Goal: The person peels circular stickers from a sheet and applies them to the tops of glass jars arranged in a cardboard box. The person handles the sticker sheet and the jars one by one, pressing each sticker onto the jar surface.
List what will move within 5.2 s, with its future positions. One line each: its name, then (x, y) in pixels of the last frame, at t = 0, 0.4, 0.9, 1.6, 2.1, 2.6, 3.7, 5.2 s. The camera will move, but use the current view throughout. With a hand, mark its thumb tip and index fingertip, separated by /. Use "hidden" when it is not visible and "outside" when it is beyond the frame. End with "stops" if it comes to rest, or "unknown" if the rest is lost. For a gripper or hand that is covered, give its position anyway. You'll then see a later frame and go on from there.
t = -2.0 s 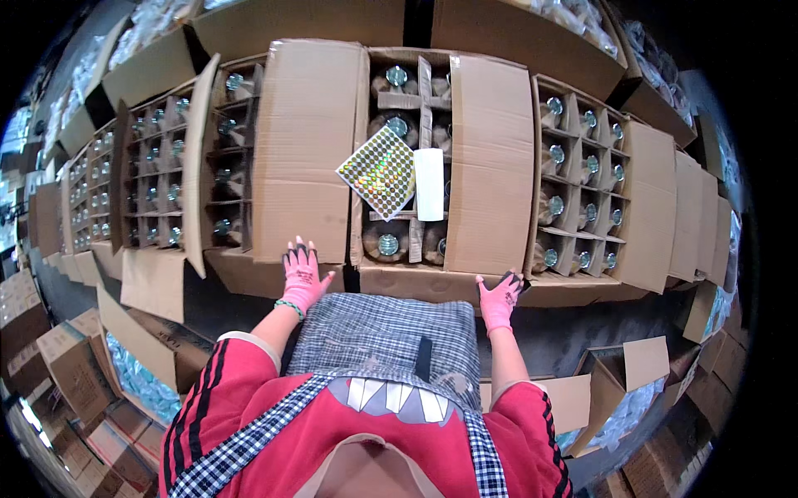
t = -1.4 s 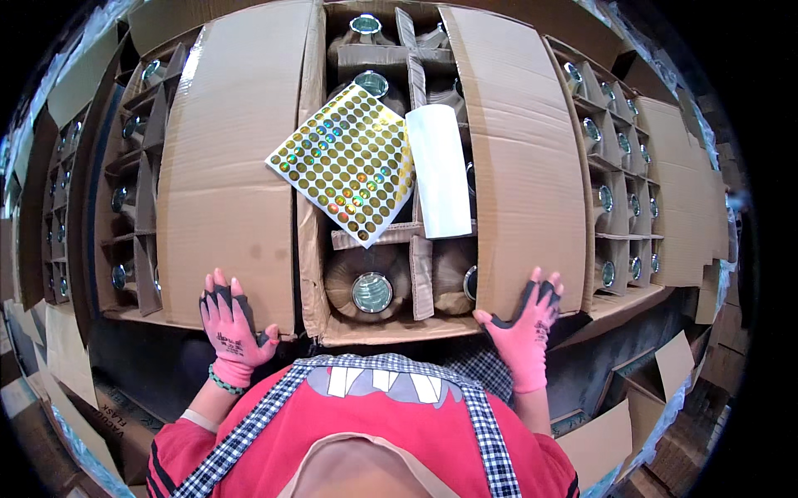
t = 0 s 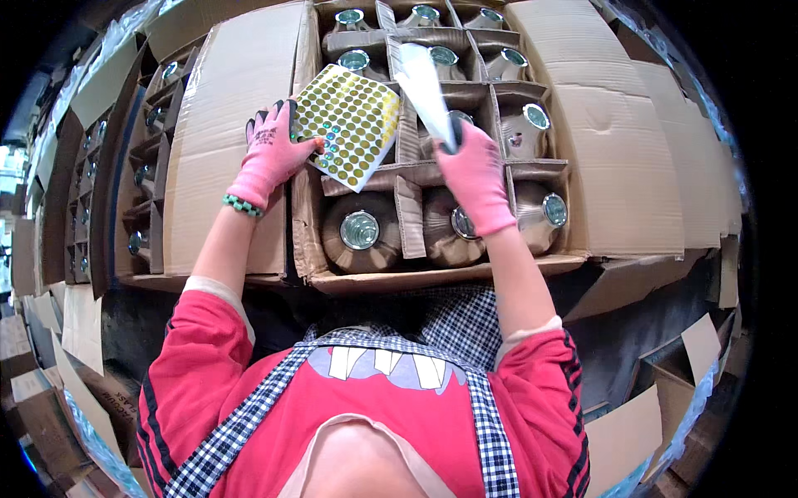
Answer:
full sheet of gold round stickers: (345, 124) (329, 122) (219, 103) (226, 131) (219, 136) (219, 132) stops
white backing sheet with a few stickers: (424, 91) (445, 95) (360, 149) (234, 220) (273, 205) (258, 195) (295, 125) (303, 183)
left hand: (314, 142)/(288, 103) (285, 127)/(273, 106) (189, 120)/(184, 113) (204, 113)/(203, 103) (208, 113)/(206, 96) (215, 110)/(213, 96) (215, 135)/(188, 121) (299, 235)/(308, 213)
right hand: (424, 146)/(441, 131) (494, 149)/(466, 139) (469, 175)/(460, 142) (376, 210)/(364, 191) (389, 163)/(394, 166) (321, 181)/(341, 173) (455, 171)/(461, 143) (435, 162)/(420, 154)

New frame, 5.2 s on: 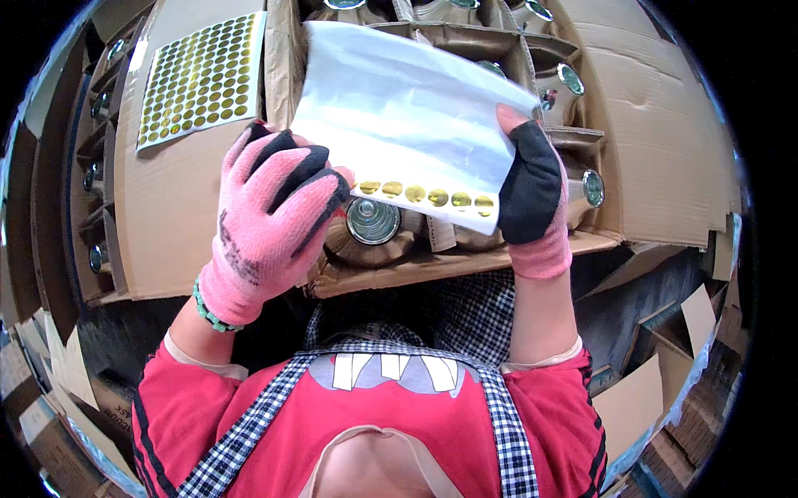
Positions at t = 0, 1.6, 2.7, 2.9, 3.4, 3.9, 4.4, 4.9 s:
white backing sheet with a few stickers: (409, 124) (382, 209) (373, 261) (366, 248) (372, 244) (366, 243) (365, 254) (362, 276)
left hand: (324, 209)/(341, 179) (312, 258)/(312, 232) (333, 276)/(324, 257) (332, 284)/(322, 260) (324, 283)/(337, 245) (330, 272)/(321, 244) (335, 275)/(323, 248) (326, 258)/(323, 242)
right hand: (510, 118)/(484, 105) (441, 241)/(458, 184) (426, 253)/(440, 211) (434, 256)/(444, 218) (447, 262)/(443, 235) (437, 255)/(439, 225) (439, 249)/(442, 222) (438, 220)/(438, 187)

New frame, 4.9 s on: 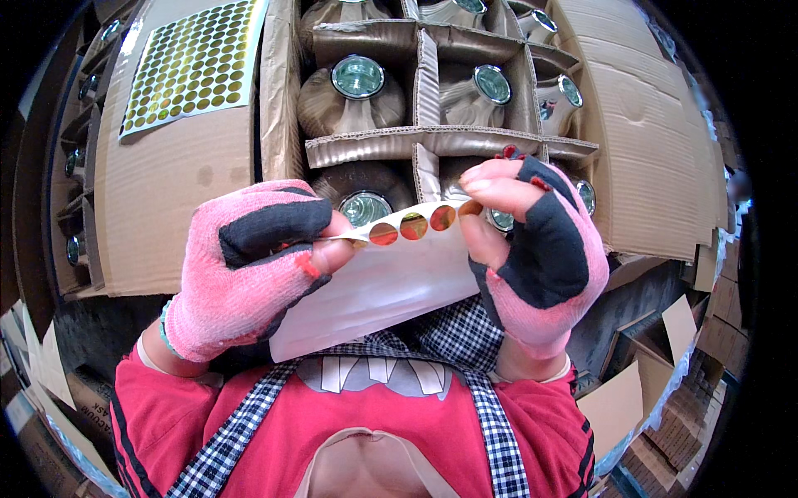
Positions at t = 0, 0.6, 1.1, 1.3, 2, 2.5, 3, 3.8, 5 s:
white backing sheet with a few stickers: (384, 280) (358, 268) (370, 284) (376, 287) (370, 306) (392, 339) (378, 326) (413, 301) (402, 313)
round gold sticker: (470, 208) (586, 211) (568, 211) stops
round gold sticker: (443, 218) (378, 187) (410, 219) (420, 224) (440, 257) (460, 238) (473, 225) stops
left hand: (343, 258)/(340, 240) (298, 200)/(291, 183) (336, 231)/(326, 212) (350, 239)/(346, 228) (379, 261)/(372, 252) (398, 315)/(388, 306) (389, 296)/(378, 287) (366, 302)/(392, 257) (370, 291)/(381, 273)
right hand: (465, 225)/(474, 192) (591, 218)/(596, 211) (577, 205)/(583, 191) (579, 226)/(604, 198) (464, 270)/(469, 258) (483, 232)/(484, 220) (453, 301)/(455, 268) (473, 303)/(486, 288) (481, 311)/(497, 298)

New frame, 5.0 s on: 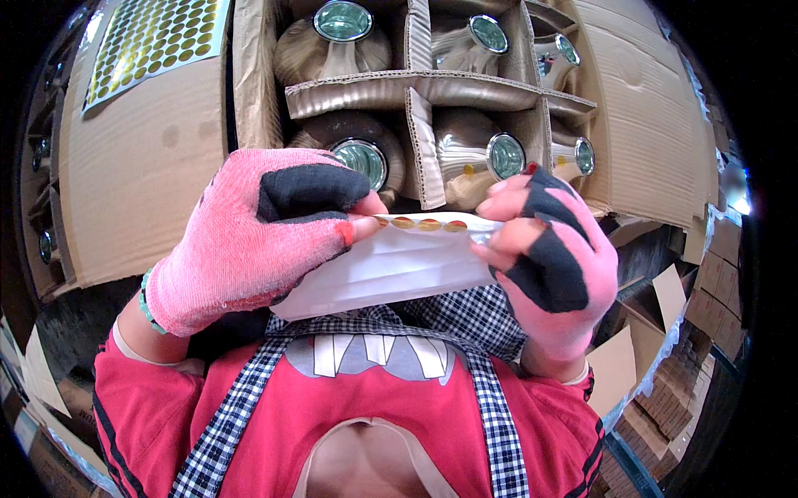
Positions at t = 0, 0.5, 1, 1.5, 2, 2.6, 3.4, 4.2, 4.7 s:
white backing sheet with a few stickers: (397, 265) (421, 330) (419, 324) (408, 190) (384, 193) (423, 153) (408, 201) (446, 285) (443, 270)
round gold sticker: (480, 232) (322, 237) (305, 204) hidden hidden hidden hidden hidden hidden
round gold sticker: hidden hidden hidden (501, 170) (412, 198) (448, 211) (506, 235) (563, 67) (552, 68)
round gold sticker: hidden hidden hidden (472, 162) hidden hidden (475, 224) (473, 256) (485, 264)
round gold sticker: hidden hidden hidden (437, 157) hidden hidden (446, 231) (447, 255) (460, 263)
round gold sticker: hidden hidden hidden hidden hidden hidden hidden (418, 248) (433, 255)
round gold sticker: hidden hidden hidden hidden hidden hidden hidden (389, 241) (405, 249)
left hand: (357, 242)/(369, 220) (364, 390)/(395, 363) (344, 347)/(370, 318) (328, 221)/(322, 107) (276, 209)/(261, 180) (304, 239)/(284, 180) (329, 253)/(316, 216) (356, 242)/(358, 225) (369, 246)/(369, 225)
right hand: (486, 262)/(506, 246) (351, 220)/(342, 210) (345, 188)/(332, 111) (492, 212)/(523, 158) (464, 246)/(485, 211) (500, 243)/(532, 229) (508, 246)/(533, 218) (573, 73)/(579, 73) (576, 46)/(586, 27)

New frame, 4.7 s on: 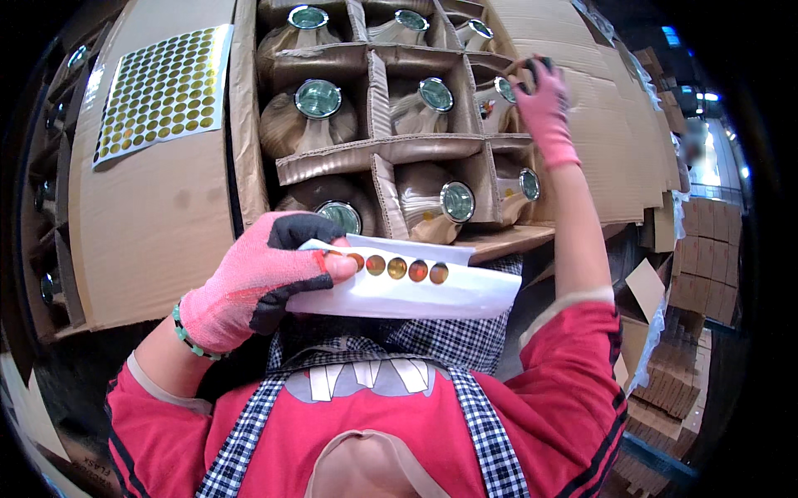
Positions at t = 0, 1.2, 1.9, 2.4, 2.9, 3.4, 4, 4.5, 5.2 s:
white backing sheet with a few stickers: (405, 278) (395, 276) (384, 240) (368, 232) (383, 254) (415, 314) (351, 192) (350, 210) (339, 210)
round gold sticker: (439, 273) (428, 124) (401, 113) stops
round gold sticker: (418, 270) (420, 276) (401, 238) (403, 228) (366, 180) (316, 146) (282, 125) stops
round gold sticker: (397, 268) (405, 275) (390, 239) (389, 229) (406, 257) (423, 305) (396, 209) (392, 211) (369, 196)
round gold sticker: (375, 265) (385, 274) (366, 242) (364, 232) (380, 260) (394, 306) (368, 213) (358, 207) (343, 199)
round gold sticker: hidden hidden hidden hidden hidden hidden (350, 214) (339, 210) (322, 204)
left hand: (349, 263)/(346, 252) (366, 273)/(356, 262) (346, 249)/(338, 238) (341, 242)/(335, 227) (366, 265)/(358, 250) (386, 307)/(381, 290) (329, 234)/(324, 188) (319, 240)/(315, 222) (302, 214)/(302, 201)
right hand: (506, 82)/(514, 63) (433, 132)/(440, 116) (435, 192)/(432, 148) (424, 235)/(427, 214) (388, 176)/(405, 156) (299, 112)/(294, 84) (408, 236)/(412, 196) (407, 221)/(410, 195) (400, 204)/(388, 188)

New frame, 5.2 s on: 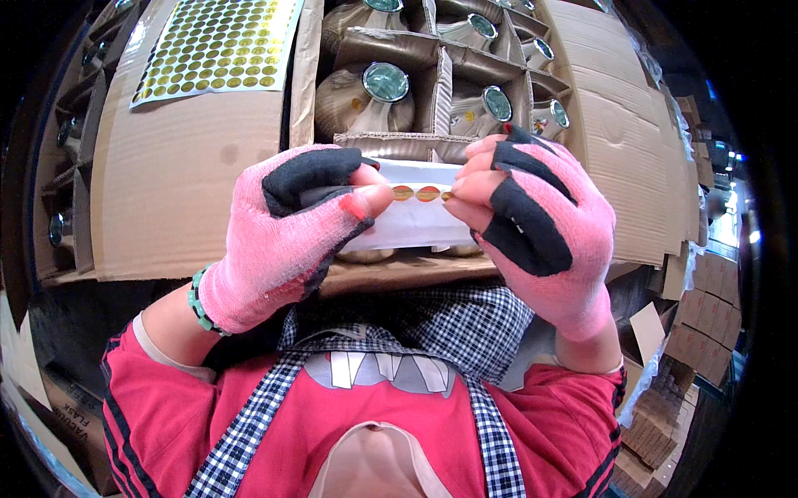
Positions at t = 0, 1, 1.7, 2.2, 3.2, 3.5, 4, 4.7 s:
white backing sheet with a few stickers: (418, 203) (433, 242) (402, 164) (392, 166) (433, 156) (395, 154) (378, 158) (433, 147)
round gold sticker: (428, 193) (409, 204) (410, 141) (409, 148) (440, 23) (440, 23) (440, 23) hidden
round gold sticker: (401, 193) (387, 200) (390, 141) (389, 143) (387, 138) (388, 129) (379, 123) hidden
left hand: (382, 198)/(379, 184) (375, 189)/(372, 200) (374, 145)/(373, 142) (377, 144)/(376, 144) (373, 138)/(376, 137) (369, 119)/(378, 125) (359, 113)/(373, 120) (372, 119)/(385, 137)
right hand: (473, 210)/(473, 193) (523, 48)/(525, 39) (447, 162)/(442, 129) (435, 156)/(436, 134) (467, 12)/(468, 1) (419, 133)/(423, 108) (406, 136)/(404, 111) (362, 14)/(359, 7)

